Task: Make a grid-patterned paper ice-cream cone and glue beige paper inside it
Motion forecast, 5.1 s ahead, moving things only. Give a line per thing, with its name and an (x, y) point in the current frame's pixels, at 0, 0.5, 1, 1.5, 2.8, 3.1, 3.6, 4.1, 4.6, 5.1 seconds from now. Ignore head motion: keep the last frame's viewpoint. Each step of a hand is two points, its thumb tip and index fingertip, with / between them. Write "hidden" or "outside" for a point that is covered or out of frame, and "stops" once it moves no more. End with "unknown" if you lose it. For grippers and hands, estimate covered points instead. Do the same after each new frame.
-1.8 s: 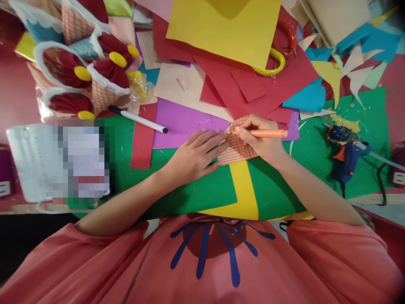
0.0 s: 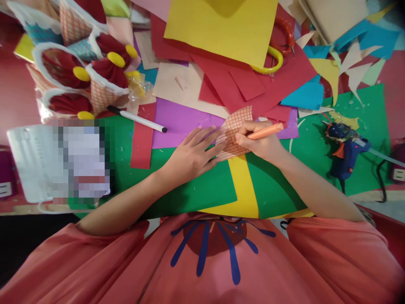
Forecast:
orange marker: (261, 133) (266, 138) (261, 135) (261, 135) (260, 136) (274, 125) (263, 128) (265, 127) (261, 130) (261, 130)
grid-patterned paper piece: (235, 133) (233, 128) (234, 128) (234, 129) (234, 128) (235, 128) (243, 147) stops
left hand: (220, 158)/(227, 143) (219, 157)/(228, 141) (219, 160)/(230, 148) (220, 161)/(228, 148) (220, 162)/(225, 147) (220, 162)/(228, 148) (226, 176)/(235, 158) stops
right hand: (234, 137)/(248, 143) (239, 132)/(249, 142) (234, 133)/(247, 141) (234, 134)/(246, 142) (237, 142)/(251, 147) (244, 121)/(252, 136) (235, 123)/(242, 133) (239, 120)/(245, 130) (233, 126)/(243, 134) (234, 126)/(243, 134)

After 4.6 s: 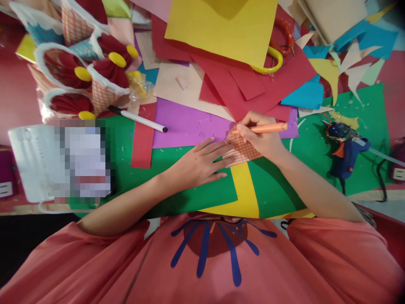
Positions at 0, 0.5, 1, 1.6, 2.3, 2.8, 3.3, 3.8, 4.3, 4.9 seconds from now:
orange marker: (261, 129) (262, 129) (262, 127) (271, 124) (268, 126) (265, 126) (261, 128) stops
grid-patterned paper piece: (243, 146) (243, 146) (243, 146) (244, 144) (239, 134) (239, 136) (239, 136) (239, 134) (237, 130) (236, 129)
left hand: (225, 175)/(236, 159) (225, 175)/(236, 159) (226, 175)/(235, 158) (225, 174)/(235, 157) (222, 162)/(226, 143) (221, 161)/(226, 144) stops
right hand: (234, 125)/(244, 134) (234, 125)/(243, 133) (235, 122)/(244, 131) (245, 113)/(251, 128) (238, 122)/(241, 128) (239, 120)/(237, 127) (234, 126)/(235, 132) (235, 129)/(239, 138) (237, 128)/(239, 136) (236, 132)/(240, 141)

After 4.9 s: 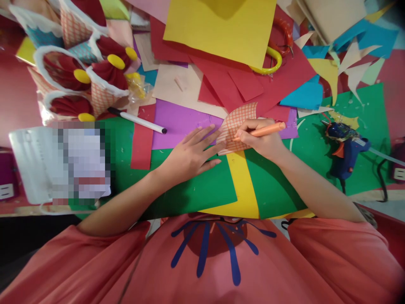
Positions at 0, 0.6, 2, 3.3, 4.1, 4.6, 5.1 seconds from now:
grid-patterned paper piece: (235, 129) (235, 122) (236, 123) (238, 144) (238, 142) (239, 139) (237, 136)
left hand: (219, 160)/(226, 144) (218, 157)/(226, 139) (219, 158)/(225, 140) (222, 169)/(230, 156) (223, 169)/(230, 155) (222, 169)/(229, 156) (219, 162)/(226, 150)
right hand: (235, 133)/(240, 142) (234, 131)/(238, 139) (237, 141)/(243, 148) (234, 128)/(232, 132) (232, 130)/(230, 135) (234, 133)/(235, 141) (235, 130)/(234, 133)

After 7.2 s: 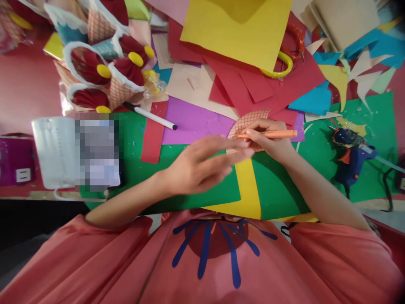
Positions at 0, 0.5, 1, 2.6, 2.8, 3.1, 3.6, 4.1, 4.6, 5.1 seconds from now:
orange marker: (269, 134) (268, 134) (269, 134) (269, 135) (269, 134) (269, 134) (270, 134) (272, 143) (269, 142) (267, 143)
smartphone: (101, 153) (101, 153) (101, 153) hidden (130, 150) stops

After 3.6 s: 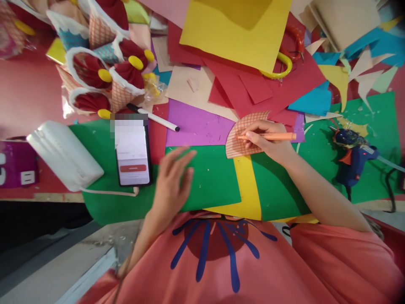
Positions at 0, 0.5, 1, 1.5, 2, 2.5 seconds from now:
orange marker: (269, 136) (271, 145) (269, 144) (267, 145) (267, 143) (269, 141)
left hand: (176, 167)/(177, 149) (227, 169)/(234, 157) (228, 166)/(232, 156) (227, 164)/(233, 155) (226, 162)/(231, 153) (225, 162)/(231, 154)
right hand: (244, 133)/(241, 138) (244, 141)/(242, 144) (243, 141)/(241, 142) (245, 140)/(240, 141) (247, 138)/(243, 141) (249, 135)/(250, 142)

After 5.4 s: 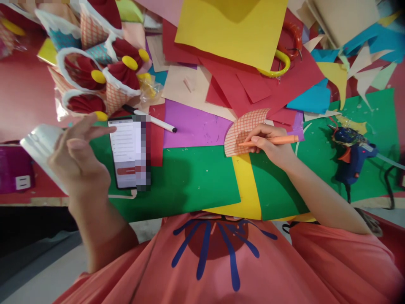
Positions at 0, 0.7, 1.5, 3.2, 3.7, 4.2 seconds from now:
grid-patterned paper piece: (242, 132) (243, 131) (247, 146) stops
left hand: (61, 143)/(95, 115) (233, 177)/(235, 155) (233, 182)/(238, 162) unknown
right hand: (249, 138)/(248, 144) (249, 137)/(248, 146) (266, 124)/(240, 130) (264, 127)/(240, 131) stops

